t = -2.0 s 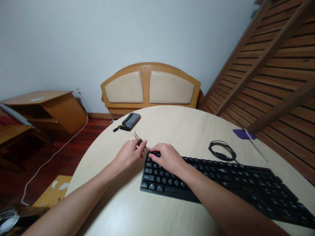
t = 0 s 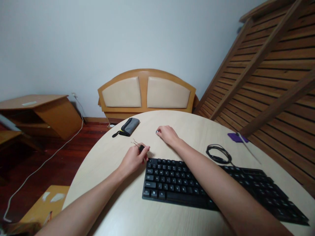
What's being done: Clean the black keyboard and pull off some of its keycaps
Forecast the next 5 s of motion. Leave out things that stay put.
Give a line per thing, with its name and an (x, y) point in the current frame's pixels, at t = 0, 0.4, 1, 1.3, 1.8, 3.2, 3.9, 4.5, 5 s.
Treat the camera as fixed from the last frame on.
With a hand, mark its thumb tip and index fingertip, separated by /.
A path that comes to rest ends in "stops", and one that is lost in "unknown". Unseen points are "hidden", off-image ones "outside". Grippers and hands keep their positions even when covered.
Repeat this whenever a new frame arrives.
keycap puller with black handle: (141, 148) (142, 148) (143, 150) (144, 150) (145, 150) (150, 152) (148, 151) (144, 149) (146, 148)
black keyboard: (213, 187) (213, 187) (213, 187) (213, 187) (213, 187) (212, 190) (210, 195) stops
black keycap: (157, 132) (153, 127) (153, 126) (152, 127) stops
black keycap: hidden hidden hidden hidden hidden hidden hidden (159, 165) (162, 147)
left hand: (150, 146)/(148, 153) (151, 146)/(149, 154) (152, 149)/(150, 153) (152, 149)/(151, 153) (153, 150)/(152, 154) (157, 153)/(155, 158) (154, 152)/(154, 157) (151, 148)/(152, 156) (154, 148)/(154, 155)
right hand: (158, 133)/(157, 132) (153, 128)/(152, 127) (152, 129)/(152, 127) (151, 128)/(151, 126) (150, 129)/(150, 127) (174, 180)/(167, 160) (156, 166)/(155, 164) (157, 165)/(154, 164) (162, 146)/(161, 146)

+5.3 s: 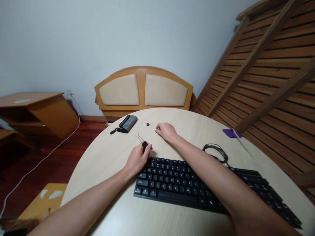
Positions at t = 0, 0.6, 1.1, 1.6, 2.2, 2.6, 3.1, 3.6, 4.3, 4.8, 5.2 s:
keycap puller with black handle: (145, 144) (145, 145) (145, 144) (145, 145) (145, 144) (145, 145) (148, 147) (149, 150) (149, 149) (147, 148) (143, 144)
black keycap: (157, 129) (151, 123) stops
left hand: (152, 144)/(152, 151) (152, 144)/(152, 152) (152, 144)/(152, 152) (152, 145)/(152, 152) (152, 144)/(152, 152) (152, 145)/(152, 152) (153, 148)/(153, 150) (154, 150)/(154, 153) (155, 150)/(155, 154) (153, 148)/(152, 158) (151, 144)/(152, 150)
right hand: (156, 130)/(156, 129) (151, 125)/(152, 124) (151, 125)/(151, 124) (149, 125)/(150, 123) (150, 125)/(149, 123) (151, 129)/(152, 120) (160, 156)/(159, 153) (158, 162)/(157, 160) (158, 161)/(156, 159) (159, 161)/(156, 159) (160, 154)/(158, 152)

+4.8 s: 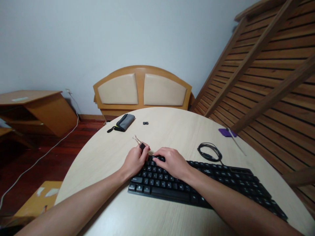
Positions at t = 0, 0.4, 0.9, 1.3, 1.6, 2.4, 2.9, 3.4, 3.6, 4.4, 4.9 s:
keycap puller with black handle: (142, 146) (139, 143) (143, 145) (144, 144) (144, 145) (144, 145) (146, 147) (148, 149) (149, 149) (144, 145) (146, 146)
black keycap: (153, 156) (154, 151) (153, 126) (151, 123) stops
black keycap: hidden hidden hidden hidden hidden hidden hidden hidden hidden (159, 155) (161, 144)
left hand: (149, 147)/(148, 156) (147, 143)/(147, 148) (149, 145)/(149, 150) (149, 145)/(149, 152) (149, 145)/(149, 152) (150, 146)/(150, 151) (151, 147)/(150, 151) (153, 150)/(151, 151) (153, 150)/(153, 152) stops
right hand: (154, 159)/(151, 158) (156, 152)/(154, 151) (154, 127)/(153, 126) unknown

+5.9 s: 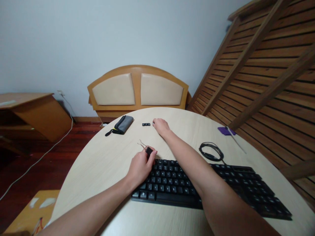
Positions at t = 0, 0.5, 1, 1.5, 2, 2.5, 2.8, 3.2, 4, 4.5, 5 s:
black keycap: hidden hidden hidden hidden hidden hidden hidden (160, 163) (162, 140) (157, 122) (156, 123)

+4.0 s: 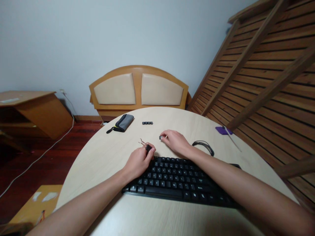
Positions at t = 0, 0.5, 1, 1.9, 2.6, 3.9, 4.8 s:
black keycap: (161, 137) (157, 121) (156, 122) (152, 122) stops
right hand: (162, 138)/(160, 138) (157, 122)/(156, 121) (156, 123)/(155, 122) (153, 123)/(152, 122) (165, 143)/(164, 138) (162, 164)/(157, 157) (156, 158)/(156, 157)

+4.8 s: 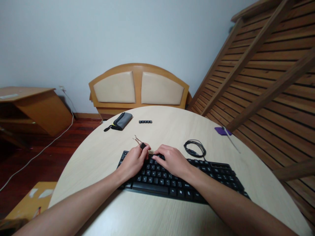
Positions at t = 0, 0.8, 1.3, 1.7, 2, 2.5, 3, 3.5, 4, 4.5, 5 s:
keycap puller with black handle: (143, 145) (142, 144) (144, 145) (144, 145) (144, 146) (144, 145) (144, 145) (145, 146) (147, 149) stops
black keycap: (155, 155) (158, 139) (158, 122) (155, 121) stops
left hand: (149, 145)/(148, 156) (148, 144)/(149, 151) (149, 146)/(150, 150) (149, 146)/(150, 151) (149, 146)/(150, 151) (149, 146)/(150, 152) (149, 146)/(150, 151) (150, 147)/(151, 152) (153, 149)/(153, 156) (154, 150)/(155, 156) (152, 148)/(153, 157)
right hand: (153, 157)/(153, 156) (158, 141)/(157, 140) (157, 124)/(158, 122) (153, 125)/(155, 121) (154, 123)/(155, 123) (155, 123)/(153, 122) (154, 123)/(155, 119) (159, 141)/(158, 142) (159, 158)/(158, 156) stops

